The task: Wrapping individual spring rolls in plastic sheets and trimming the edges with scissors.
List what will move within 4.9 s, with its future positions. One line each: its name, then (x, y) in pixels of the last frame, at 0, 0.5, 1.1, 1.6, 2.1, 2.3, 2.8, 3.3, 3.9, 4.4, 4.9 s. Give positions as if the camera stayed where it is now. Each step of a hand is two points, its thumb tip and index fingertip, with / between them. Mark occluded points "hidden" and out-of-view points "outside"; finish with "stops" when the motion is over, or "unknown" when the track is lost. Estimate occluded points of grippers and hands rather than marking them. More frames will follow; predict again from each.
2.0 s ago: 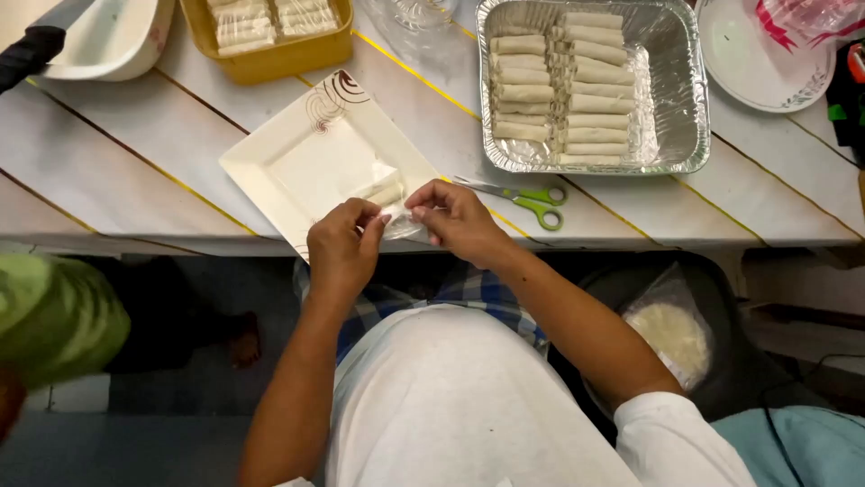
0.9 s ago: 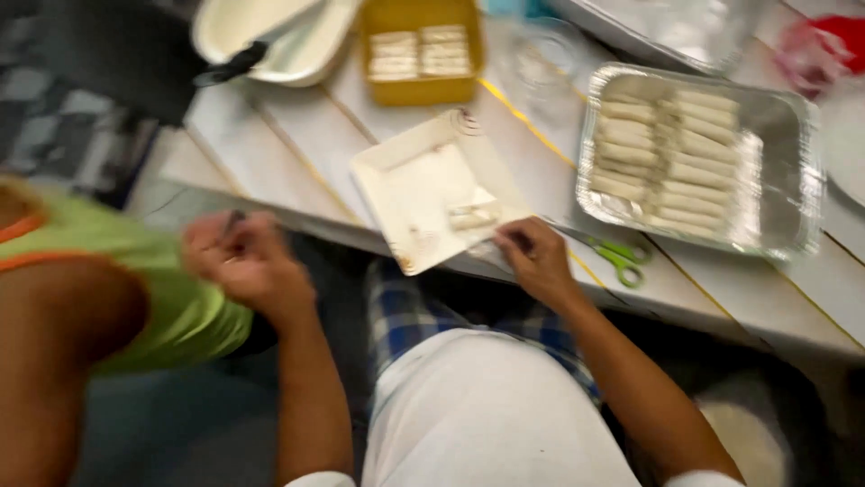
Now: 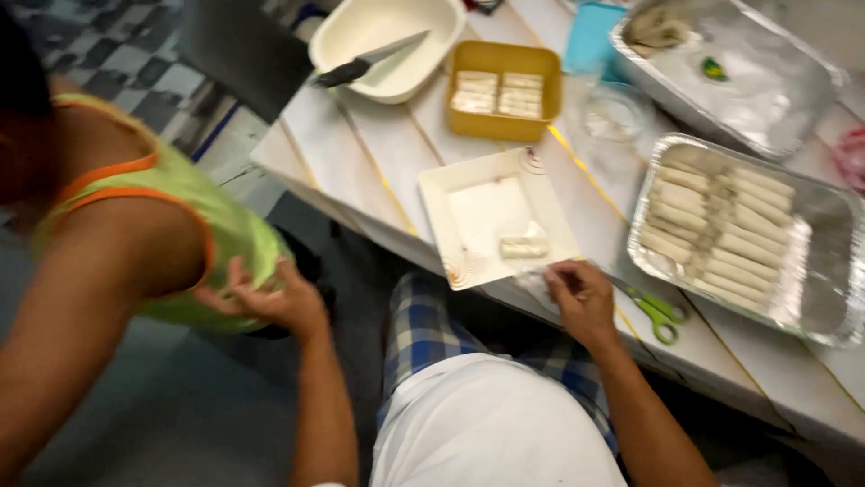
clear plastic wrapping sheet: (528, 264) (526, 262) (529, 261) (527, 261) (526, 262) (527, 261) (527, 260) (526, 262) (545, 244) (541, 259) (543, 256)
left hand: (280, 261)/(236, 261) (370, 222)/(355, 191) (504, 188)/(513, 154) (468, 216)/(475, 180) (468, 236)/(472, 200) (470, 241)/(474, 206) (460, 246)/(462, 216) (448, 249)/(449, 226) (526, 281)/(517, 254) (540, 238)/(547, 214) (527, 230)/(526, 228)
right hand: (543, 274)/(546, 272) (540, 274)/(544, 272) (548, 274)/(551, 272) (549, 272)/(551, 271) (545, 275)/(548, 272) (547, 274)/(549, 272) (548, 272)/(552, 270) (545, 272)/(550, 270) (560, 257)/(564, 251) (551, 273)/(554, 264) (564, 275)/(566, 267)

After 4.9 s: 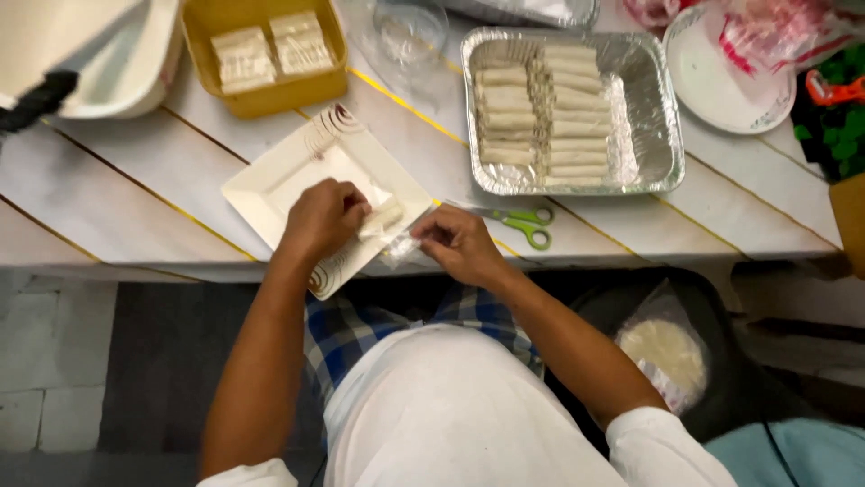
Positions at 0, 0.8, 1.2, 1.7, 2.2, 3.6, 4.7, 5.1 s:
clear plastic wrapping sheet: (391, 231) (392, 231) (394, 228) (397, 227) (397, 223) (348, 205) (371, 230) (370, 231)
left hand: (364, 210)/(364, 206) (372, 203)/(369, 199) (357, 211)/(356, 200) (339, 211)/(338, 201) (342, 213)/(350, 199) (325, 227)/(318, 203) (340, 253)/(335, 237) (341, 259)/(333, 246)
right hand: (417, 243)/(414, 235) (423, 243)/(419, 235) (421, 233)/(417, 222) (437, 229)/(434, 220) (429, 233)/(427, 222) (350, 192)/(346, 182) (398, 242)/(397, 229) (403, 247)/(400, 231)

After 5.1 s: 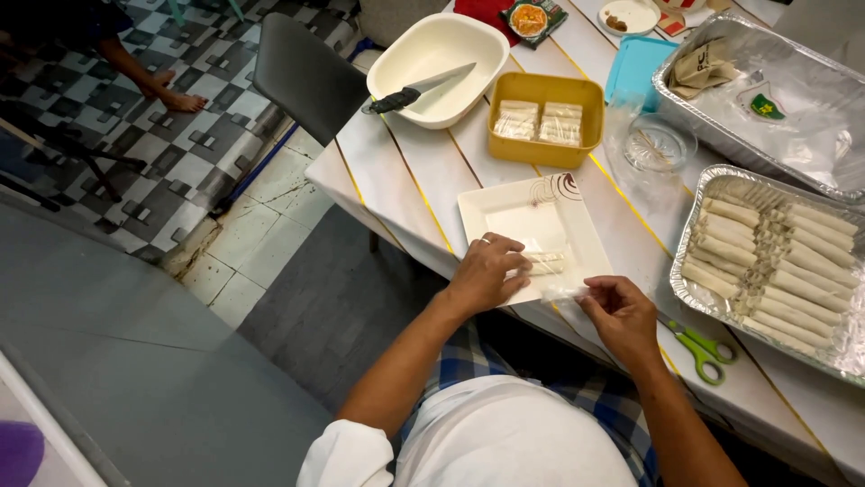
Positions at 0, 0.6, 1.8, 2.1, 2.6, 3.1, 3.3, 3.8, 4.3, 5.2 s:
left hand: (525, 282)/(525, 268) (524, 280)/(525, 268) (547, 320)/(542, 289) (569, 312)/(559, 286) (558, 306)/(557, 298) (565, 308)/(563, 286) (555, 303)/(552, 281) (530, 291)/(525, 273) (532, 275)/(523, 257) (519, 287)/(510, 267)
right hand: (581, 299)/(587, 284) (580, 300)/(587, 286) (589, 299)/(597, 284) (584, 301)/(588, 295) (628, 304)/(644, 280) (859, 220)/outside (808, 207)/(807, 190) (775, 210)/(752, 202) (745, 224)/(741, 215) (723, 221)/(718, 210)

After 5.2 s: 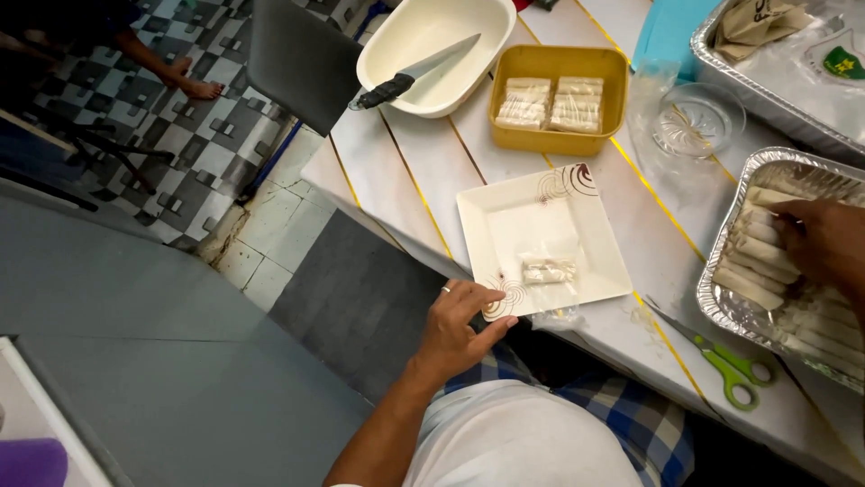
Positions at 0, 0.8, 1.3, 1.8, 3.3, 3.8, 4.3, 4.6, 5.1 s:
spring roll: hidden hidden hidden hidden (790, 236) (832, 244) (609, 270) (545, 274) (561, 279)
left hand: (514, 319)/(503, 297) (517, 315)/(506, 294) (515, 319)/(509, 300) (529, 316)/(521, 301) (537, 325)/(526, 305) (544, 315)/(536, 298) (550, 261)/(549, 236) (550, 276)/(551, 245) (546, 286)/(555, 262)
right hand: (775, 221)/(771, 205) (830, 189)/(831, 172) outside outside/(836, 172) (788, 265)/(788, 248) (813, 250)/(824, 243) (614, 281)/(622, 265) (553, 286)/(552, 270) (591, 297)/(594, 258)

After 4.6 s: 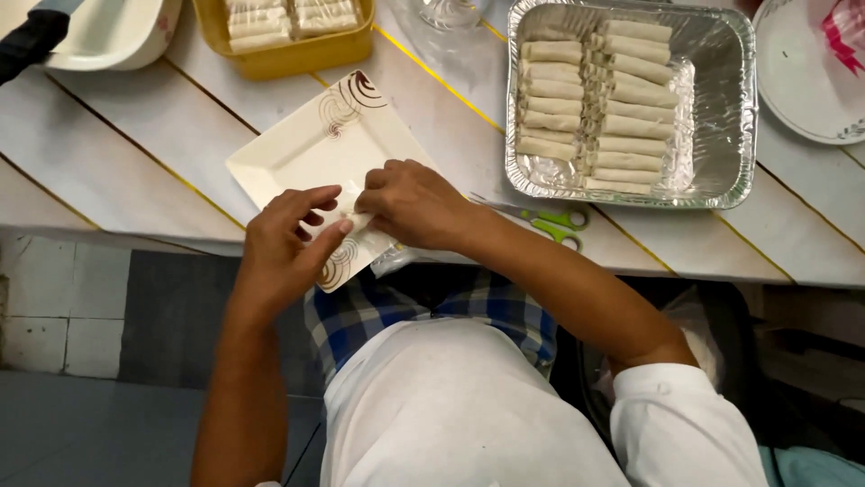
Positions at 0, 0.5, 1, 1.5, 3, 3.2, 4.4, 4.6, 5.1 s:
spring roll: (351, 221) (371, 218) (365, 215) (348, 160) (352, 165) (350, 164) (528, 110) (545, 110) (560, 97)
spring roll: (551, 72) (551, 72) (551, 72) (551, 72) (551, 72) (549, 73) (670, 31) (678, 68) (646, 122)
left hand: (350, 225)/(336, 190) (360, 232)/(357, 203) (363, 226)/(356, 206) (356, 173)/(346, 151) (360, 178)/(349, 157) (357, 176)/(345, 155) (533, 119)/(528, 99) (537, 120)/(545, 103) (556, 106)/(562, 91)
right hand: (372, 226)/(362, 210) (408, 223)/(393, 183) (448, 237)/(441, 198) (634, 113)/(647, 90) (600, 74)/(580, 71) (587, 88)/(566, 84) (678, 39)/(673, 26) (683, 80)/(683, 57) (661, 118)/(660, 92)

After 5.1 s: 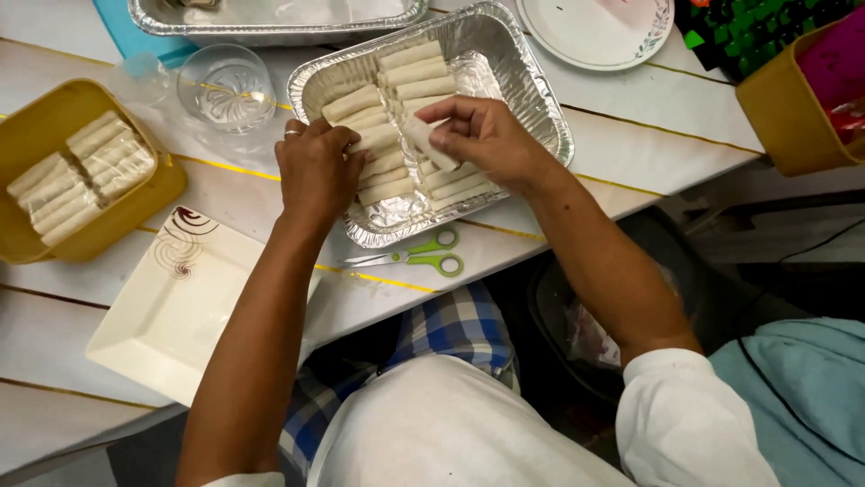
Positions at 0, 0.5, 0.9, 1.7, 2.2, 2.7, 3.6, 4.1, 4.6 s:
spring roll: (430, 143) (412, 170) (407, 177) (343, 261) (328, 288) (319, 300) (314, 311) (317, 315) (311, 318)
left hand: (360, 157)/(356, 143) (360, 157)/(356, 137) (376, 187)/(377, 137) (351, 264)/(342, 242) (341, 290)/(326, 272) (333, 298)/(322, 278) (336, 314)/(312, 283) (339, 318)/(316, 287) (319, 317)/(308, 297)
right hand: (431, 140)/(421, 117) (415, 164)/(402, 150) (406, 165)/(396, 154) (359, 272)/(346, 238) (348, 297)/(333, 257) (343, 302)/(330, 265) (339, 297)/(331, 279) (349, 290)/(340, 281) (332, 323)/(323, 290)

